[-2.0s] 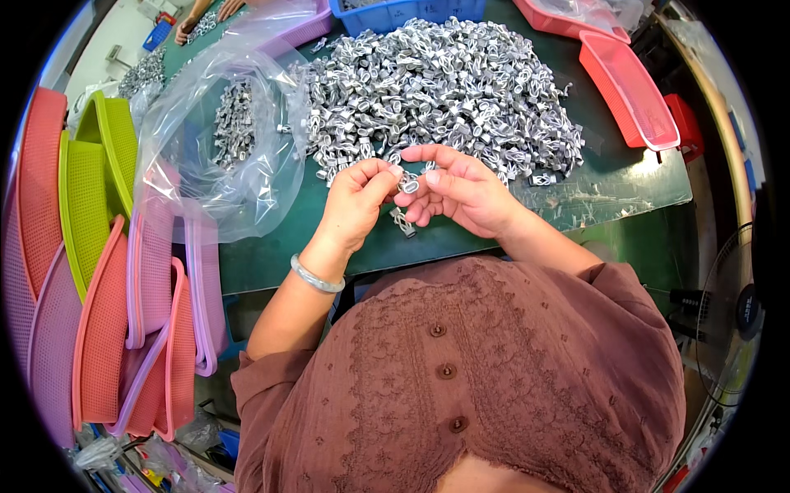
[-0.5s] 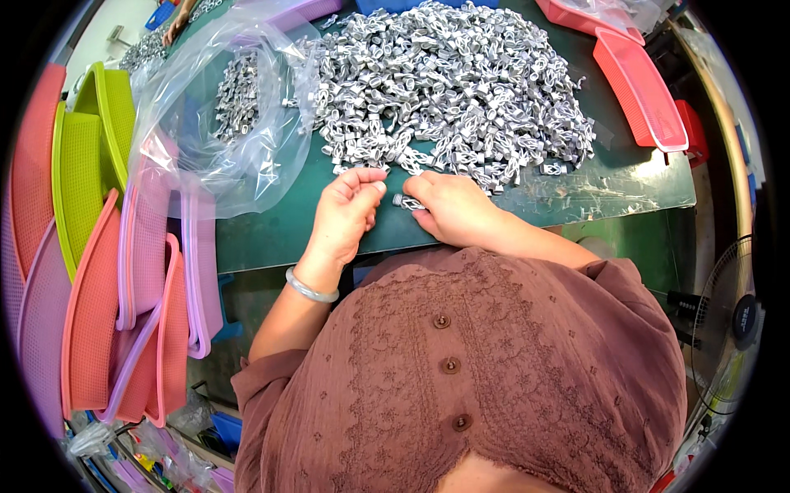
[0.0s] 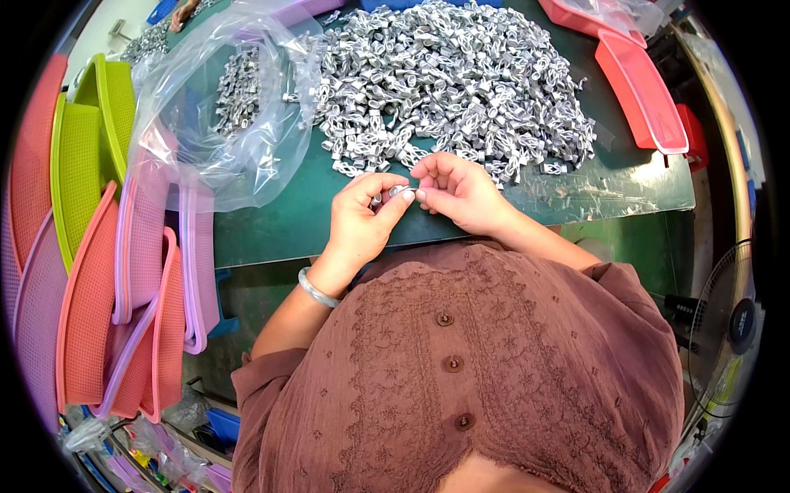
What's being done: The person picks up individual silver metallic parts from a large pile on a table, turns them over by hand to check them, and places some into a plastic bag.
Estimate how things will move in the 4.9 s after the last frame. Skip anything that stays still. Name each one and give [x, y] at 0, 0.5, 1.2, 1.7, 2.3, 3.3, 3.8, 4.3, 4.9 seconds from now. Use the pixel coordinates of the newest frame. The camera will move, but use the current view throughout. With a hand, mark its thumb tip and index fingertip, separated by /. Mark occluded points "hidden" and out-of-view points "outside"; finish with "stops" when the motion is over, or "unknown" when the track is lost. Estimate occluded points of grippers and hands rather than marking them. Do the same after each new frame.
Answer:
silver metal part: [375, 201] [386, 197] [384, 200] [383, 202] [257, 146] hidden hidden hidden hidden
silver metal part: [400, 191] [410, 186] [404, 188] [403, 178] [260, 132] hidden hidden hidden hidden
left hand: [409, 197]/[405, 186] [423, 193]/[414, 181] [394, 163]/[405, 170] [388, 167]/[406, 152] [239, 114]/[245, 100] [412, 177]/[414, 155] [392, 164]/[402, 156] [390, 168]/[396, 146] [383, 174]/[390, 139]
right hand: [420, 195]/[415, 181] [419, 193]/[411, 188] [430, 180]/[412, 157] [422, 193]/[411, 158] [423, 177]/[428, 161] [422, 183]/[426, 167] [426, 189]/[416, 161] [423, 179]/[413, 165] [414, 194]/[414, 168]

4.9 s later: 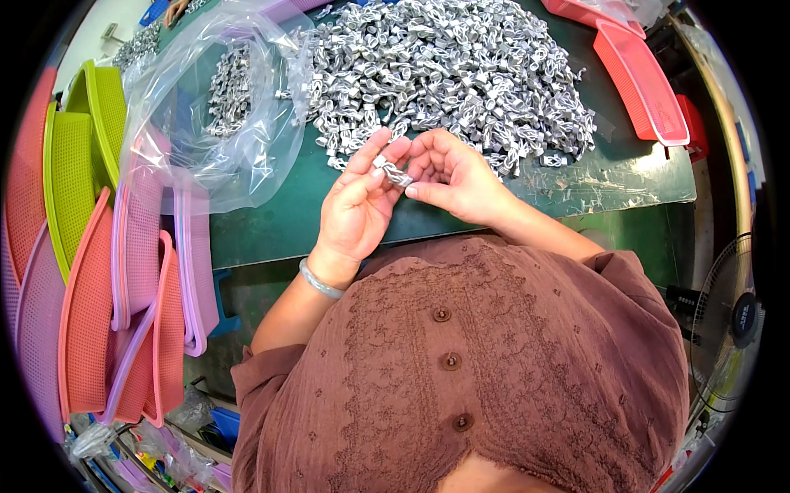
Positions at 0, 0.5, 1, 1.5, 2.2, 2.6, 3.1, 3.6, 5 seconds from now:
silver metal part: [393, 171] [373, 208] [373, 200] [373, 190] [378, 196] [381, 199] [382, 207] [386, 200] hidden
silver metal part: hidden [409, 152] [411, 156] [406, 167] [405, 170] [401, 173] [388, 196] hidden hidden
silver metal part: hidden hidden hidden hidden hidden hidden [432, 177] [419, 186] [408, 179]
left hand: [378, 170]/[385, 133] [379, 174]/[385, 163] [396, 182]/[392, 167] [410, 173]/[403, 166] [388, 158]/[402, 155] [381, 158]/[402, 158] [392, 170]/[396, 164] [421, 188]/[423, 176] [394, 165]/[415, 164]
right hand: [410, 189]/[409, 162] [428, 156]/[429, 149] [430, 155]/[428, 147] [415, 174]/[416, 168] [421, 171]/[417, 160] [417, 181]/[423, 159] [440, 193]/[449, 184] [425, 187]/[428, 174] [420, 194]/[415, 153]

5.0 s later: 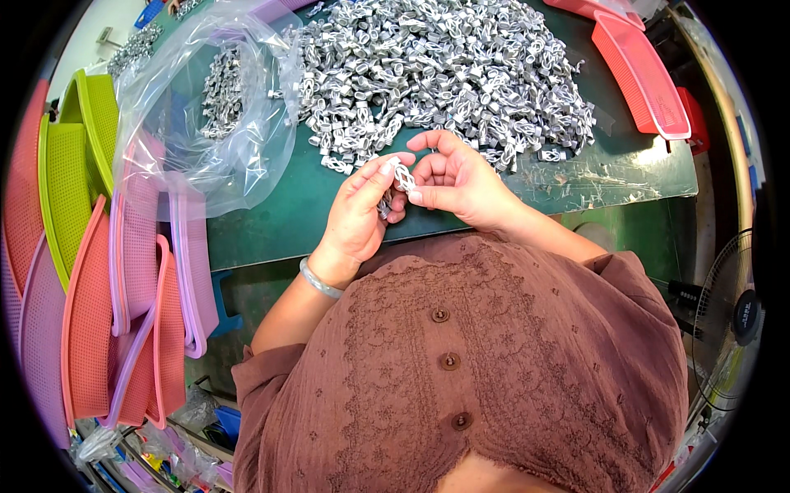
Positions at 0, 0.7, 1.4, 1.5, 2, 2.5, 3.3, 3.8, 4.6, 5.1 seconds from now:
silver metal part: [402, 177] [383, 185] hidden hidden hidden hidden hidden hidden hidden hidden
silver metal part: hidden [435, 146] [419, 177] [417, 176] [412, 186] [404, 171] [382, 186] hidden hidden hidden
silver metal part: hidden hidden hidden hidden hidden [431, 150] [434, 156] [413, 165] [403, 167] [399, 173]
left hand: [388, 163]/[409, 162] [387, 176]/[395, 163] [404, 180]/[397, 167] [406, 182]/[398, 166] [402, 165]/[399, 168] [390, 149]/[394, 159] [372, 151]/[383, 157] [397, 162]/[406, 162] [411, 173]/[405, 160] [392, 156]/[404, 169]
right hand: [414, 193]/[409, 151] [449, 163]/[439, 143] [427, 171]/[423, 163] [427, 172]/[423, 165] [415, 171]/[409, 156] [421, 162]/[406, 146] [442, 170]/[442, 151] [424, 183]/[421, 170] [419, 181]/[420, 160] [432, 164]/[416, 155]

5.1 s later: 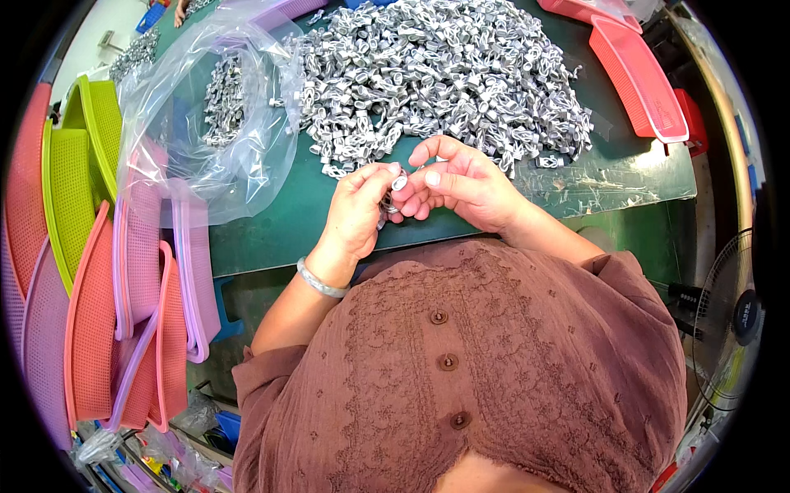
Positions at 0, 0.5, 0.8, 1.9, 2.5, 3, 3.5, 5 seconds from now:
silver metal part: [399, 181] [411, 167] [410, 175] hidden hidden hidden hidden hidden
silver metal part: hidden hidden hidden [414, 165] [418, 176] [409, 179] [409, 171] [387, 190]
silver metal part: hidden hidden hidden hidden hidden [437, 157] [437, 157] [412, 176]
left hand: [392, 164]/[403, 178] [392, 165]/[407, 162] [395, 168]/[405, 168] [398, 172]/[399, 165] [412, 187]/[417, 166] [400, 169]/[408, 171] [393, 165]/[403, 156] [417, 183]/[408, 180]
right hand: [430, 173]/[415, 163] [417, 187]/[421, 165] [413, 194]/[418, 169] [437, 185]/[434, 175] [423, 191]/[425, 167] [435, 173]/[415, 157] [425, 186]/[417, 154] [422, 176]/[412, 169]

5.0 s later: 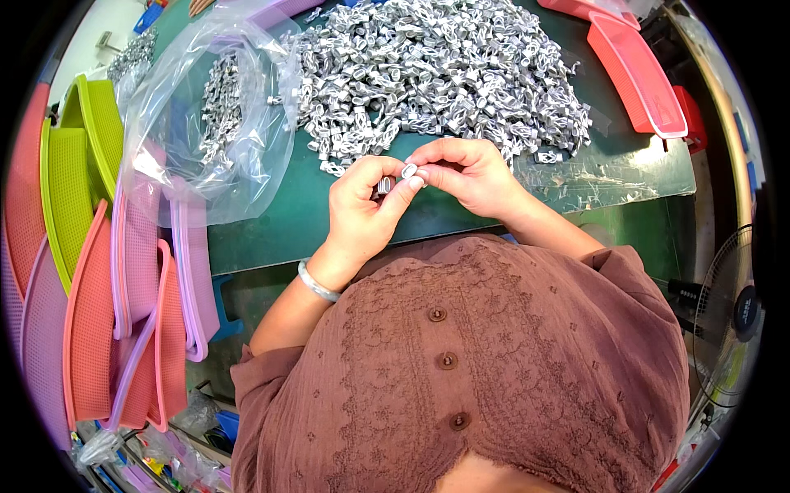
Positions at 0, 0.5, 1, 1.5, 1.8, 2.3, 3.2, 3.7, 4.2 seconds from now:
silver metal part: [410, 171] [411, 175] [411, 171] [409, 176] [404, 177] [392, 190] [381, 186] hidden hidden
silver metal part: hidden hidden hidden hidden hidden [429, 154] [408, 173] stops
left hand: [415, 178]/[406, 175] [395, 160]/[396, 174] [412, 177]/[405, 174] [393, 168]/[404, 157] [383, 163]/[400, 163] [375, 162]/[388, 162] [413, 179]/[407, 169] [394, 164]/[398, 178] [383, 161]/[399, 153]
right hand: [420, 171]/[410, 165] [430, 155]/[410, 155] [420, 175]/[405, 162] [419, 192]/[410, 150] [424, 182]/[416, 147] [444, 163]/[441, 147] [415, 179]/[413, 170] [428, 160]/[413, 160] [413, 189]/[410, 154]

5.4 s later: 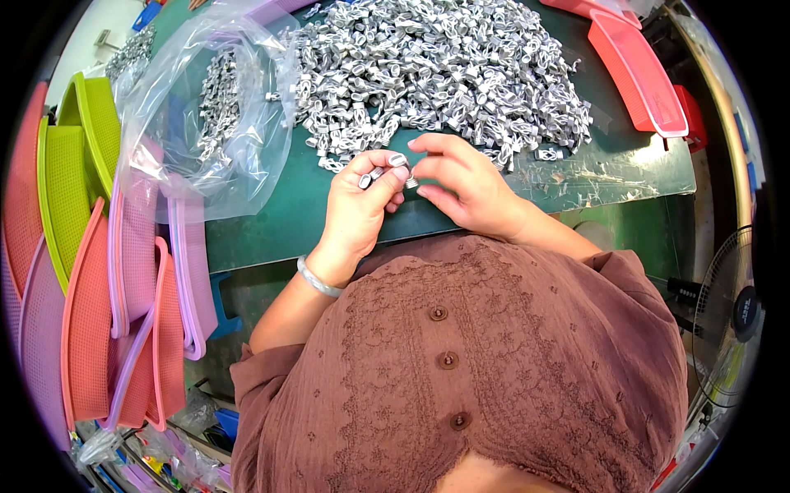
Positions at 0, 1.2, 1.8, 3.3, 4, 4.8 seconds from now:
silver metal part: [404, 170] [433, 183] [408, 168] [409, 167] [229, 118] hidden
silver metal part: hidden hidden hidden hidden [464, 161] [449, 161]
left hand: [403, 170]/[403, 164] [416, 188]/[426, 177] [399, 162]/[400, 166] [406, 172]/[408, 166] [227, 117]/[232, 115] [415, 180]/[412, 169]
right hand: [424, 190]/[420, 169] [420, 185]/[408, 176] [426, 169]/[404, 148] [414, 187]/[410, 147] [465, 147]/[459, 135] [459, 167]/[461, 157]

